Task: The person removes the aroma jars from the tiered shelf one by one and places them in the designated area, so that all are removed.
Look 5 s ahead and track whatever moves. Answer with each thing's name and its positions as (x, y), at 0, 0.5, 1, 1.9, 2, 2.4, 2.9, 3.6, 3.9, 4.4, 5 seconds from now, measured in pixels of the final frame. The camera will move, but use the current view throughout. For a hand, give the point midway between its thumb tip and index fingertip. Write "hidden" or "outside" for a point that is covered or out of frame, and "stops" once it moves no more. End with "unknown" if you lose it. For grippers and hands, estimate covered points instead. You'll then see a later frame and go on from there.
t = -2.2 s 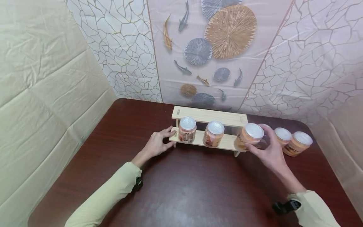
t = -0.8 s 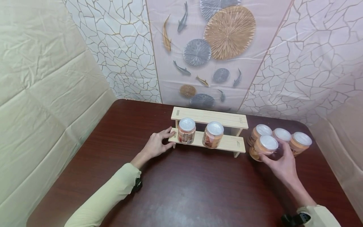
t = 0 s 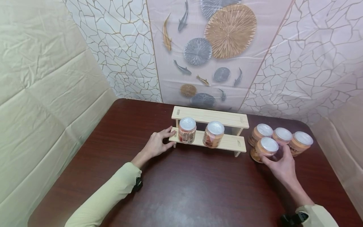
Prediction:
orange aroma jar with white lid: (214, 134) (214, 134) (214, 134) (214, 134) (214, 134) (214, 135) (214, 134) (215, 134) (220, 134) (229, 131) (244, 129)
right hand: (270, 149) (269, 150) (272, 148) (225, 136) (223, 135) (221, 134) (219, 133) (220, 133) (225, 132) (234, 130) (250, 129)

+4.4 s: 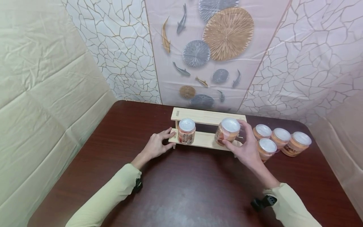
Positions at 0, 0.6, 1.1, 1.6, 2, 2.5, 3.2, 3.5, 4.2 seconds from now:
orange aroma jar with white lid: (227, 132) (243, 130) (259, 130) (274, 131) (285, 132) (293, 135) (299, 140) (298, 142) (296, 147)
right hand: (233, 131) (248, 129) (264, 129) (279, 130) (290, 132) (298, 134) (304, 139) (304, 142) (301, 148)

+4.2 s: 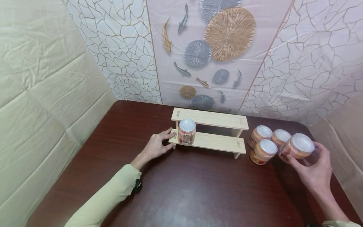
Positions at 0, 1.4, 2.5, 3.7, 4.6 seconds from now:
orange aroma jar with white lid: (297, 148) (286, 156) stops
right hand: (303, 149) (291, 154) (290, 156) (205, 136) (192, 132)

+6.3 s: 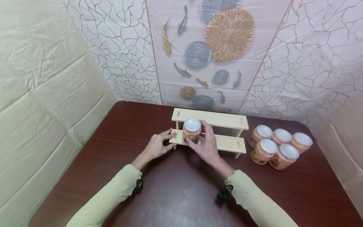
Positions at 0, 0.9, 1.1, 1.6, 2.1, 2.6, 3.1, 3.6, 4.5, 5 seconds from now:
orange aroma jar with white lid: (192, 131) (207, 130) (213, 129) (222, 131) (238, 128) (258, 129) (273, 130) (288, 131) (317, 138) (327, 145)
right hand: (196, 130) (212, 129) (218, 129) (227, 130) (242, 128) (264, 129) (278, 130) (293, 131) (322, 138) (330, 146)

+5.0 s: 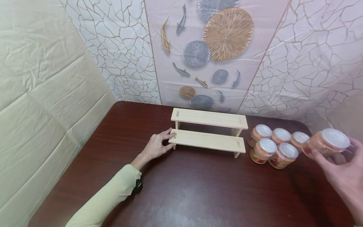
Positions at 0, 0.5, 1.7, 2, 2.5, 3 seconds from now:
orange aroma jar with white lid: (326, 144) (325, 149) (315, 156) (312, 157) (309, 159) (306, 160)
right hand: (329, 145) (329, 149) (320, 155) (317, 156) (313, 158) (310, 158)

